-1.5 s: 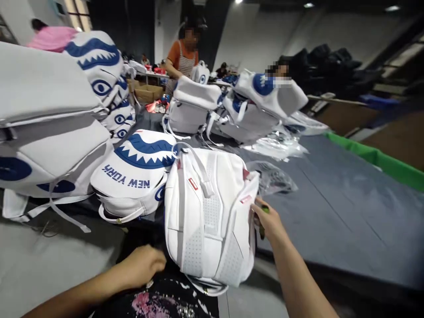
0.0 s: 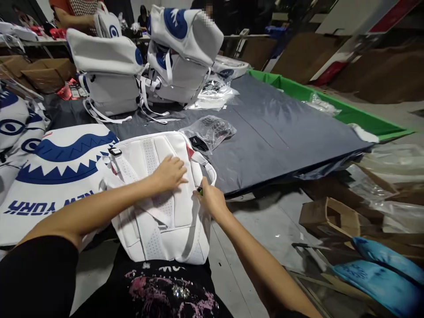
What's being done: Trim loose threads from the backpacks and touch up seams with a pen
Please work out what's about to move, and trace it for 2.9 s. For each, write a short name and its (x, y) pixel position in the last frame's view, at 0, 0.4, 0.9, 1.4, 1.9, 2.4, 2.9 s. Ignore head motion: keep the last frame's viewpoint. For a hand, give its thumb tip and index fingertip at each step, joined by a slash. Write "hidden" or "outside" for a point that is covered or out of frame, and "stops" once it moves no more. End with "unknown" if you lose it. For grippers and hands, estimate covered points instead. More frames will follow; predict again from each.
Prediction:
white backpack with red strap labels: (161, 199) (158, 201) (159, 194) (159, 188) (152, 185) (152, 185) (156, 191)
green pen with black ends: (200, 190) (196, 191) (198, 190) (212, 184) (196, 178) (198, 179) (213, 174)
left hand: (185, 184)/(180, 177) (185, 174)/(177, 165) (175, 154)/(167, 150) (180, 178)/(178, 170) (180, 178)/(178, 177) (181, 178)/(179, 177) (176, 171)/(169, 166)
right hand: (195, 191)/(200, 183) (194, 191)/(199, 180) (196, 190)/(199, 180) (202, 170)/(203, 173) (189, 173)/(190, 177) (189, 172)/(190, 177) (203, 168)/(204, 165)

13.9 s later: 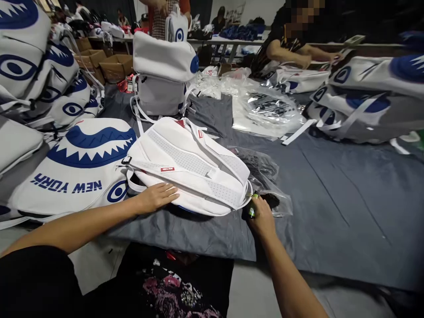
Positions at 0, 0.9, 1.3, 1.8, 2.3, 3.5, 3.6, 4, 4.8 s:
white backpack with red strap labels: (187, 168) (183, 205) (179, 208) (182, 211) (175, 203) (181, 205) (180, 209) (185, 251) (191, 242)
green pen with black ends: (252, 208) (222, 181) (256, 225) (253, 230) (239, 222) (234, 213) (225, 218) (212, 272) (211, 236)
left hand: (165, 199)/(177, 197) (174, 292)/(188, 285) (197, 233)/(204, 214) (188, 211)/(192, 212) (195, 208)/(195, 208) (193, 190)/(182, 181) (192, 190)/(179, 183) (175, 243)/(170, 235) (196, 206)/(213, 178)
right hand: (251, 210)/(248, 197) (208, 185)/(214, 172) (221, 219)/(242, 212) (224, 217)/(245, 214) (220, 206)/(218, 212) (217, 203)/(220, 195) (211, 208)/(218, 192) (203, 246)/(203, 236) (201, 229)/(204, 218)

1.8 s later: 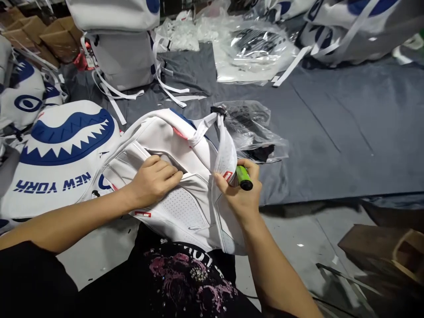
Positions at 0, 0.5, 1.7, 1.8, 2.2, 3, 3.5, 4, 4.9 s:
white backpack with red strap labels: (176, 181) (166, 174) (174, 176) (174, 179) (182, 214) (192, 206) (189, 203) (186, 199) (185, 206)
green pen with black ends: (243, 177) (225, 170) (223, 166) (213, 173) (202, 222) (204, 193) (203, 182) (200, 177) (194, 177)
left hand: (175, 176)/(181, 177) (183, 172)/(184, 172) (179, 156)/(167, 151) (175, 155)/(162, 153) (162, 207)/(158, 202) (187, 171)/(197, 138) (188, 166)/(196, 137) (191, 164)/(200, 136) (184, 162)/(193, 137)
right hand: (213, 173)/(234, 164) (203, 162)/(205, 168) (204, 161)/(207, 153) (198, 167)/(202, 150) (191, 202)/(185, 192) (193, 190)/(194, 180) (195, 182)/(189, 179) (193, 180)/(188, 177) (189, 180)/(189, 179)

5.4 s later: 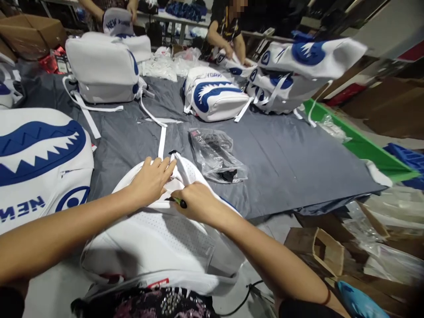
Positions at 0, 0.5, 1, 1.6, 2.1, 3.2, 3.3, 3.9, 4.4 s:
white backpack with red strap labels: (162, 231) (169, 225) (166, 222) (166, 221) (175, 223) (173, 217) (171, 217) (169, 217) (161, 225)
green pen with black ends: (178, 201) (187, 201) (182, 197) (183, 199) (171, 199) (163, 197) (160, 196) (159, 194) (232, 179)
left hand: (167, 183)/(176, 159) (157, 193)/(171, 158) (159, 192)/(173, 156) (151, 195)/(174, 159) (146, 188)/(171, 159) (147, 187)/(165, 153) (146, 188)/(164, 153) (144, 186)/(163, 155) (144, 178)/(158, 155)
right hand: (173, 201)/(176, 201) (180, 204)/(173, 198) (177, 201)/(171, 197) (174, 200)/(171, 198) (164, 202)/(156, 195) (154, 195)/(150, 191) (153, 195)/(148, 190) (149, 193)/(145, 190) (230, 179)/(230, 176)

